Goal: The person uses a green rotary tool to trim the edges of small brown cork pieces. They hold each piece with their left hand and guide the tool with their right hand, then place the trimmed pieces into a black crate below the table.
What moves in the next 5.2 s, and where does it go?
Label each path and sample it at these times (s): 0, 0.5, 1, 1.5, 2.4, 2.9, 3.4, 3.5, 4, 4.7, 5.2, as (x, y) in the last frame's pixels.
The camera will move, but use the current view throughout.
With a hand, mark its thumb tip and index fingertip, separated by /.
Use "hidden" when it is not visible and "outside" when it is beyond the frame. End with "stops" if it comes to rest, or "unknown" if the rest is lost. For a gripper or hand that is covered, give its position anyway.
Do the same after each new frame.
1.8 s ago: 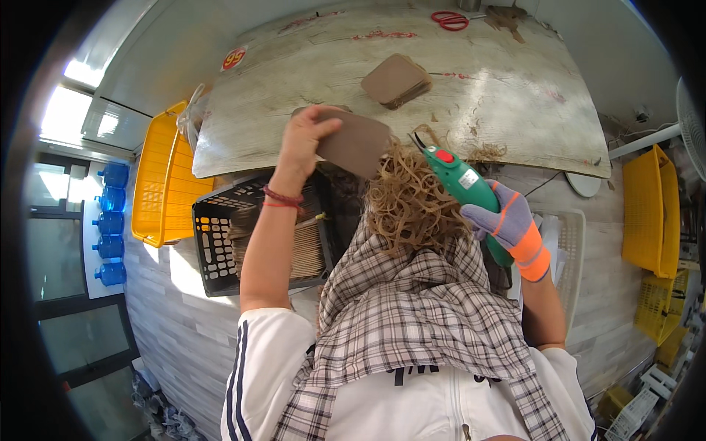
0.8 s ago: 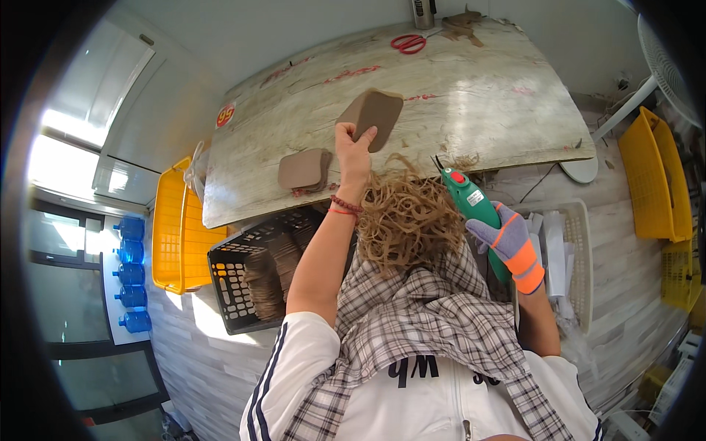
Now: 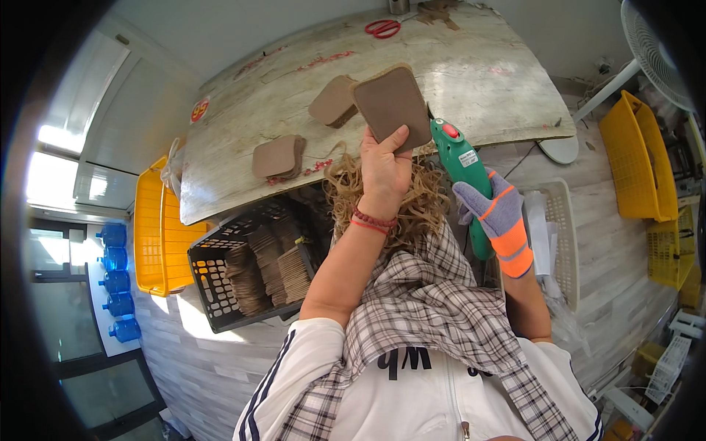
green electric cutter: (464, 165) (485, 167) (465, 181) (458, 187) (423, 196) (444, 180) (448, 183) (449, 181) (454, 166) (467, 150) (482, 172)
brown rounded piece: (392, 108) (401, 138) (396, 172) (374, 184) (368, 210) (272, 158) stops
brown rounded piece: (332, 99) (332, 99) (332, 99) (332, 99) (332, 99) (332, 99) (341, 99) (344, 100) (361, 91) (401, 117) (394, 137)
left hand: (404, 127)/(386, 110) (396, 159)/(392, 133) (384, 189)/(393, 160) (363, 183)/(362, 164) (373, 190)/(375, 177) (266, 146)/(254, 134) (338, 113)/(323, 103) (341, 117)/(327, 110) (371, 107)/(358, 96) (410, 134)/(399, 120) (383, 153)/(384, 129)
right hand: (455, 184)/(463, 180) (480, 193)/(485, 183) (463, 208)/(470, 192) (459, 212)/(464, 197) (424, 220)/(433, 205) (444, 201)/(450, 191) (446, 203)/(454, 193) (447, 202)/(455, 192) (447, 186)/(456, 180) (458, 171)/(465, 165) (481, 199)/(485, 184)

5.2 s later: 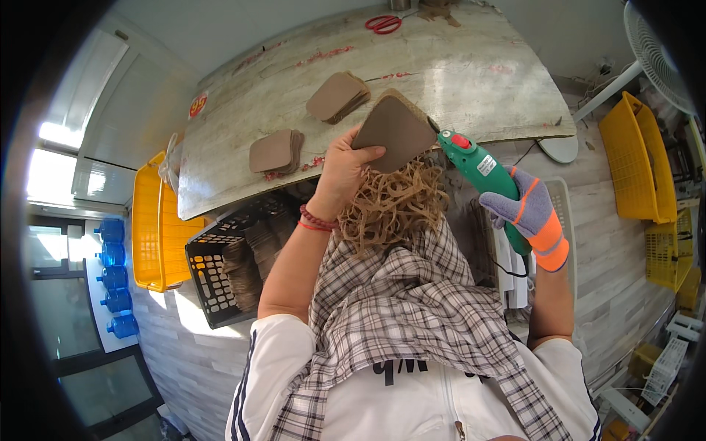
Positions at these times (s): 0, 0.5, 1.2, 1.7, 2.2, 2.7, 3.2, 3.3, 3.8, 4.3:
green electric cutter: (482, 170) (461, 171) (445, 190) (421, 185) (439, 189) (428, 174) (446, 176) (446, 178) (448, 183) (452, 168)
brown rounded piece: (394, 132) (392, 166) (364, 174) (375, 204) (342, 169) (315, 155) (268, 152) stops
brown rounded piece: (334, 95) (334, 95) (334, 95) (334, 95) (334, 95) (334, 95) (334, 95) (334, 95) (358, 99) (360, 95)
left hand: (383, 149)/(384, 125) (380, 174)/(384, 154) (357, 157)/(356, 149) (376, 179)/(378, 164) (331, 154)/(323, 141) (294, 139)/(293, 132) (315, 109)/(300, 94) (327, 109)/(310, 96) (347, 114)/(333, 107) (368, 110)/(355, 99)
right hand: (481, 197)/(485, 181) (461, 197)/(467, 183) (448, 215)/(456, 202) (425, 211)/(433, 195) (443, 216)/(449, 197) (428, 199)/(436, 184) (445, 198)/(453, 188) (445, 200)/(453, 190) (446, 203)/(455, 190) (445, 188)/(454, 182)

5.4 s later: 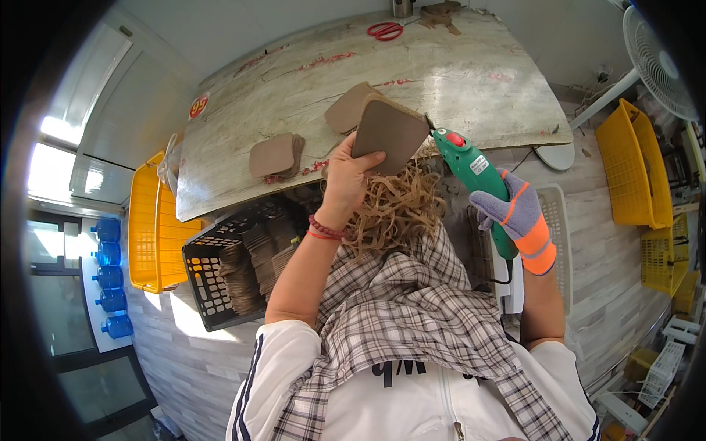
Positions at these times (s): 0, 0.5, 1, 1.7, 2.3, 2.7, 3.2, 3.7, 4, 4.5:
green electric cutter: (475, 170) (457, 179) (447, 190) (406, 184) (414, 195) (433, 194) (444, 197) (445, 171) (447, 169) (466, 151)
brown rounded piece: (389, 136) (392, 171) (355, 172) (362, 202) (314, 174) (268, 155) stops
brown rounded piece: (347, 108) (347, 108) (347, 108) (347, 108) (347, 108) (347, 108) (364, 111) (359, 100) (373, 104) (402, 128)
left hand: (382, 152)/(379, 130) (380, 185)/(387, 161) (345, 159)/(343, 147) (362, 182)/(365, 157) (304, 157)/(300, 141) (282, 135)/(270, 116) (354, 119)/(339, 110) (366, 113)/(355, 104) (380, 117)/(367, 106) (407, 143)/(398, 128)
right hand: (472, 196)/(476, 183) (455, 204)/(461, 188) (450, 216)/(455, 204) (410, 210)/(423, 195) (415, 218)/(427, 201) (432, 216)/(441, 202) (442, 217)/(450, 203) (436, 191)/(447, 182) (437, 189)/(447, 182) (458, 172)/(466, 166)

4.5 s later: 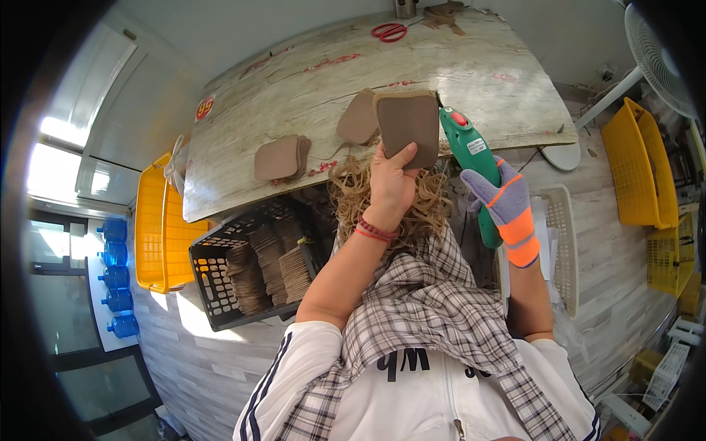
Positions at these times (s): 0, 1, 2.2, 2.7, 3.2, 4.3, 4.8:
green electric cutter: (471, 152) (466, 184) (447, 186) (455, 194) (459, 199) (460, 173) (475, 161)
brown rounded piece: (407, 130) (388, 177) (337, 179) (271, 157) stops
brown rounded piece: (357, 117) (357, 117) (357, 117) (357, 117) (366, 113) (387, 115) (407, 141)
left hand: (413, 144)/(403, 129) (376, 176)/(377, 157) (322, 166)/(322, 145) (270, 146)/(259, 133) (367, 129)/(344, 112) (398, 132)/(381, 113) (409, 159)/(403, 133)
right hand: (463, 173)/(472, 167) (466, 210)/(471, 197) (448, 208)/(453, 194) (453, 216)/(461, 203) (455, 218)/(464, 203) (452, 193)/(460, 188) (469, 186)/(476, 177)

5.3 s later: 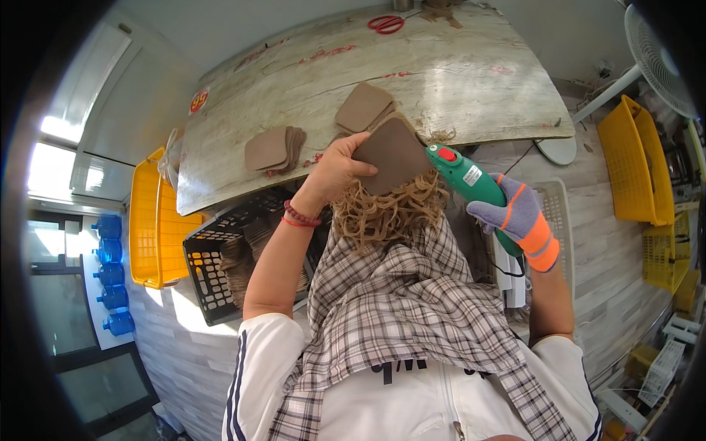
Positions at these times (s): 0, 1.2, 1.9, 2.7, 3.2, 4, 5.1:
green electric cutter: (470, 181) (437, 193) (438, 178) (453, 179) (449, 163) (473, 150) (452, 181)
brown rounded piece: (393, 154) (366, 183) (262, 147) stops
brown rounded piece: (363, 107) (363, 107) (363, 107) (373, 99) (364, 86) (402, 124) (360, 175)
left hand: (375, 171)/(387, 141) (367, 170)/(366, 156) (255, 138)/(243, 123) (364, 112)/(353, 107) (373, 105)/(361, 94) (402, 144)/(395, 127) (354, 171)/(352, 155)
right hand: (469, 207)/(474, 189) (443, 220)/(447, 202) (437, 200)/(442, 189) (449, 196)/(457, 186) (439, 184)/(450, 175) (466, 174)/(474, 166) (454, 208)/(458, 194)

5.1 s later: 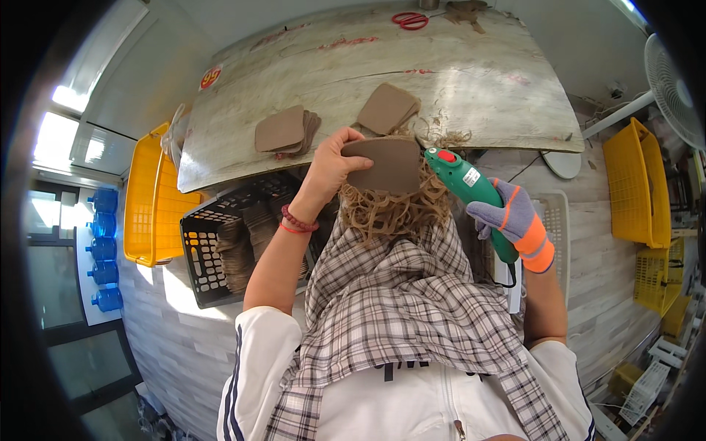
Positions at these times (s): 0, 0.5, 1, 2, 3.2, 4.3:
green electric cutter: (468, 182) (451, 195) (439, 180) (467, 180) (496, 158) (468, 186)
brown rounded piece: (382, 165) (378, 177) (344, 163) (282, 125) stops
brown rounded piece: (386, 108) (386, 108) (386, 108) (394, 85) (438, 121) (385, 154)
left hand: (370, 161)/(369, 145) (374, 160)/(374, 151) (329, 145)/(329, 129) (386, 99)/(376, 97) (421, 137)/(416, 116) (369, 140)/(366, 127)
right hand: (468, 208)/(471, 195) (454, 221)/(458, 205) (438, 205)/(444, 191) (462, 197)/(469, 188) (487, 180)/(492, 173) (471, 211)/(473, 198)

